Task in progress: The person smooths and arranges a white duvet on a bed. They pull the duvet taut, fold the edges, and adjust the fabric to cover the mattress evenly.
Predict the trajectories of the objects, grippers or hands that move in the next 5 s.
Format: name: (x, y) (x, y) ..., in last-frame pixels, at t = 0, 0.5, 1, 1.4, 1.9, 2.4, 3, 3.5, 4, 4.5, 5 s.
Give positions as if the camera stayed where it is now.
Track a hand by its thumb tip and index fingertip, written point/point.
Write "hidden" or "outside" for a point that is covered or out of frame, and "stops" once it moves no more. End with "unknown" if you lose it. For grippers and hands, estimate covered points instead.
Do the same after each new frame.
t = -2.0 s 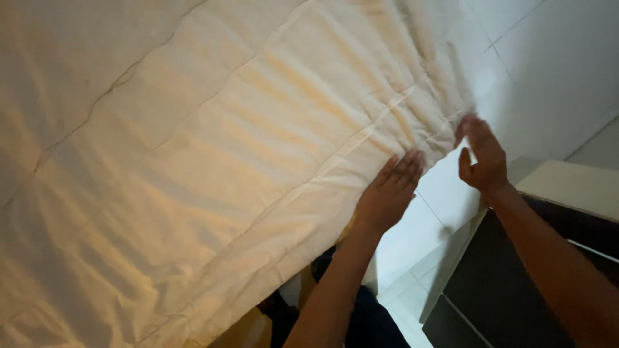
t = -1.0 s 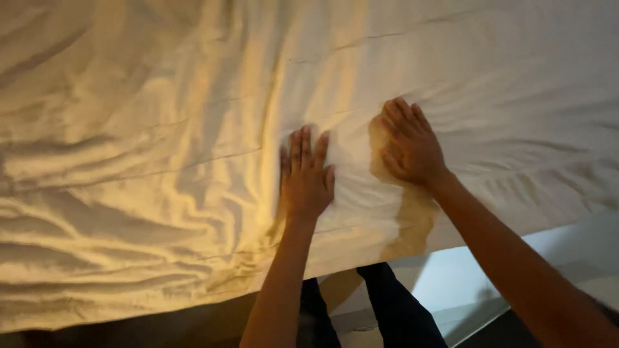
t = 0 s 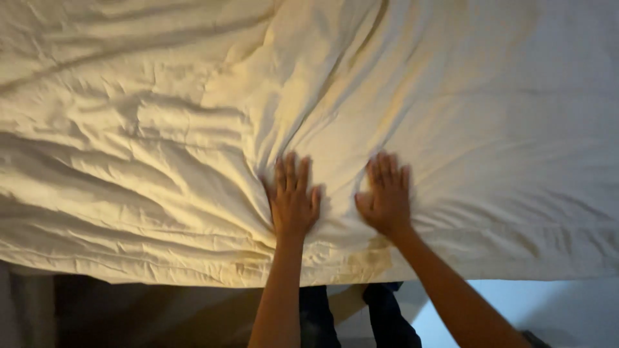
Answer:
white duvet: (319, 126) (379, 40) outside stops
left hand: (319, 188)/(305, 156) (326, 246)/(309, 216) (460, 156)/(462, 80) unknown
right hand: (357, 195)/(372, 161) (375, 242)/(369, 211) (517, 162)/(524, 104) unknown

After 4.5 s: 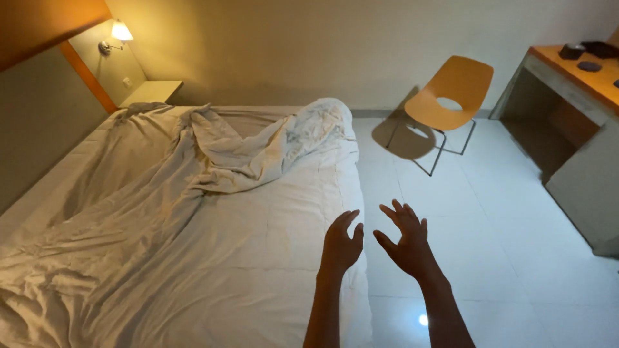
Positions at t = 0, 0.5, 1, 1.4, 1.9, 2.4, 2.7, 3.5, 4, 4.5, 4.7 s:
left hand: (361, 225)/(357, 211) (353, 229)/(347, 213) (358, 220)/(350, 206) (401, 205)/(392, 193) (415, 199)/(405, 187) (414, 187)/(406, 176) (407, 171)/(400, 162) (418, 148)/(411, 140) (402, 144)/(395, 137) (400, 127)/(393, 120) (400, 121)/(393, 113)
right hand: (375, 234)/(382, 205) (368, 233)/(375, 207) (370, 222)/(373, 196) (418, 205)/(419, 181) (436, 192)/(440, 166) (436, 184)/(447, 151) (430, 172)/(435, 144) (439, 143)/(436, 123) (418, 144)/(413, 128) (411, 126)/(405, 112) (414, 117)/(408, 102)

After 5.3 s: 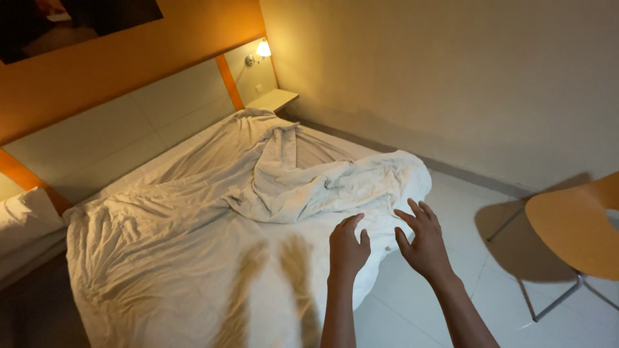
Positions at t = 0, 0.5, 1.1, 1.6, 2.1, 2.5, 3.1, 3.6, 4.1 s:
left hand: (363, 231)/(362, 215) (359, 222)/(356, 206) (384, 193)/(377, 179) (396, 181)/(389, 168) (383, 173)/(378, 160) (382, 162)/(375, 151) (410, 146)/(403, 137) (402, 136)/(395, 127) (401, 128)/(396, 119)
right hand: (396, 230)/(397, 210) (382, 221)/(381, 204) (403, 189)/(398, 176) (414, 173)/(407, 161) (405, 157)/(401, 145) (406, 147)/(402, 136) (428, 130)/(422, 121) (417, 122)/(411, 114) (417, 113)/(410, 106)

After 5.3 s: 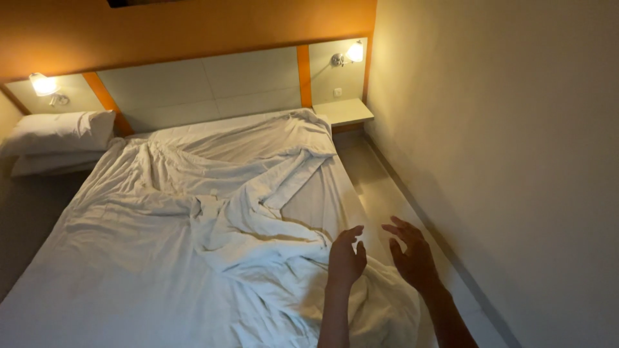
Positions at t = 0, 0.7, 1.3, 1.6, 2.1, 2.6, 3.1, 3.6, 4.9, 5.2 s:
left hand: (361, 243)/(361, 226) (361, 223)/(356, 207) (399, 216)/(394, 202) (391, 209)/(387, 195) (377, 206)/(372, 194) (397, 188)/(391, 177) (412, 180)/(406, 170) (395, 183)/(389, 173) (389, 151)/(381, 143) (387, 146)/(380, 138)
right hand: (393, 241)/(387, 225) (398, 218)/(386, 204) (432, 207)/(421, 195) (423, 202)/(413, 188) (412, 195)/(403, 186) (426, 174)/(417, 165) (435, 168)/(425, 160) (421, 164)/(413, 152) (407, 135)/(399, 123) (406, 128)/(398, 116)

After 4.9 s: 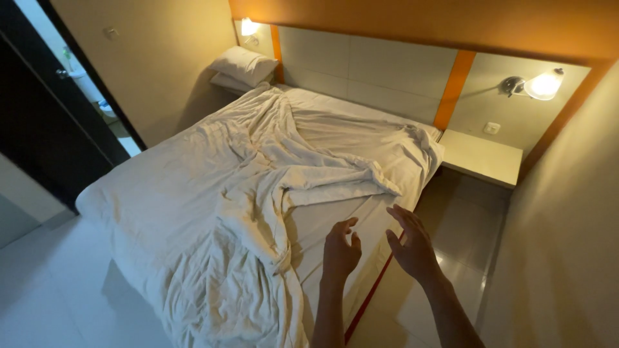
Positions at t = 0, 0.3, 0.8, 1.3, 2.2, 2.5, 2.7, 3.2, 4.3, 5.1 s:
left hand: (355, 234)/(355, 219) (361, 227)/(362, 212) (360, 212)/(359, 200) (376, 203)/(373, 192) (362, 176)/(359, 165) (372, 170)/(367, 160) (382, 161)/(377, 151) (374, 157)/(370, 147) (365, 152)/(358, 144) (368, 139)/(363, 131)
right hand: (389, 233)/(390, 210) (394, 225)/(398, 202) (394, 207)/(396, 188) (406, 190)/(404, 173) (391, 164)/(389, 147) (400, 157)/(396, 141) (408, 148)/(403, 133) (395, 146)/(389, 133) (375, 140)/(367, 129) (380, 132)/(372, 120)

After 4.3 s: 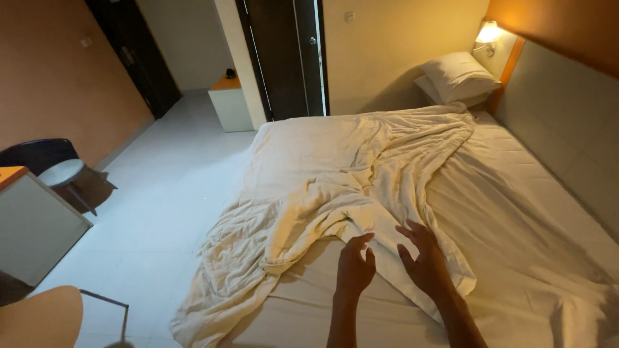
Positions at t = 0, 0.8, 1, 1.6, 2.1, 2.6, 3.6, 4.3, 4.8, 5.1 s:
left hand: (369, 250)/(372, 234) (391, 241)/(395, 226) (390, 241)/(395, 227) (426, 233)/(429, 218) (475, 239)/(475, 225) (480, 234)/(482, 220) (501, 222)/(499, 209) (460, 236)/(456, 225) (403, 242)/(395, 228) (404, 246)/(393, 231)
right hand: (400, 249)/(399, 227) (425, 246)/(425, 224) (427, 247)/(427, 225) (459, 233)/(457, 213) (507, 241)/(507, 220) (511, 240)/(510, 219) (530, 217)/(524, 199) (483, 231)/(477, 212) (435, 244)/(431, 223) (430, 246)/(425, 226)

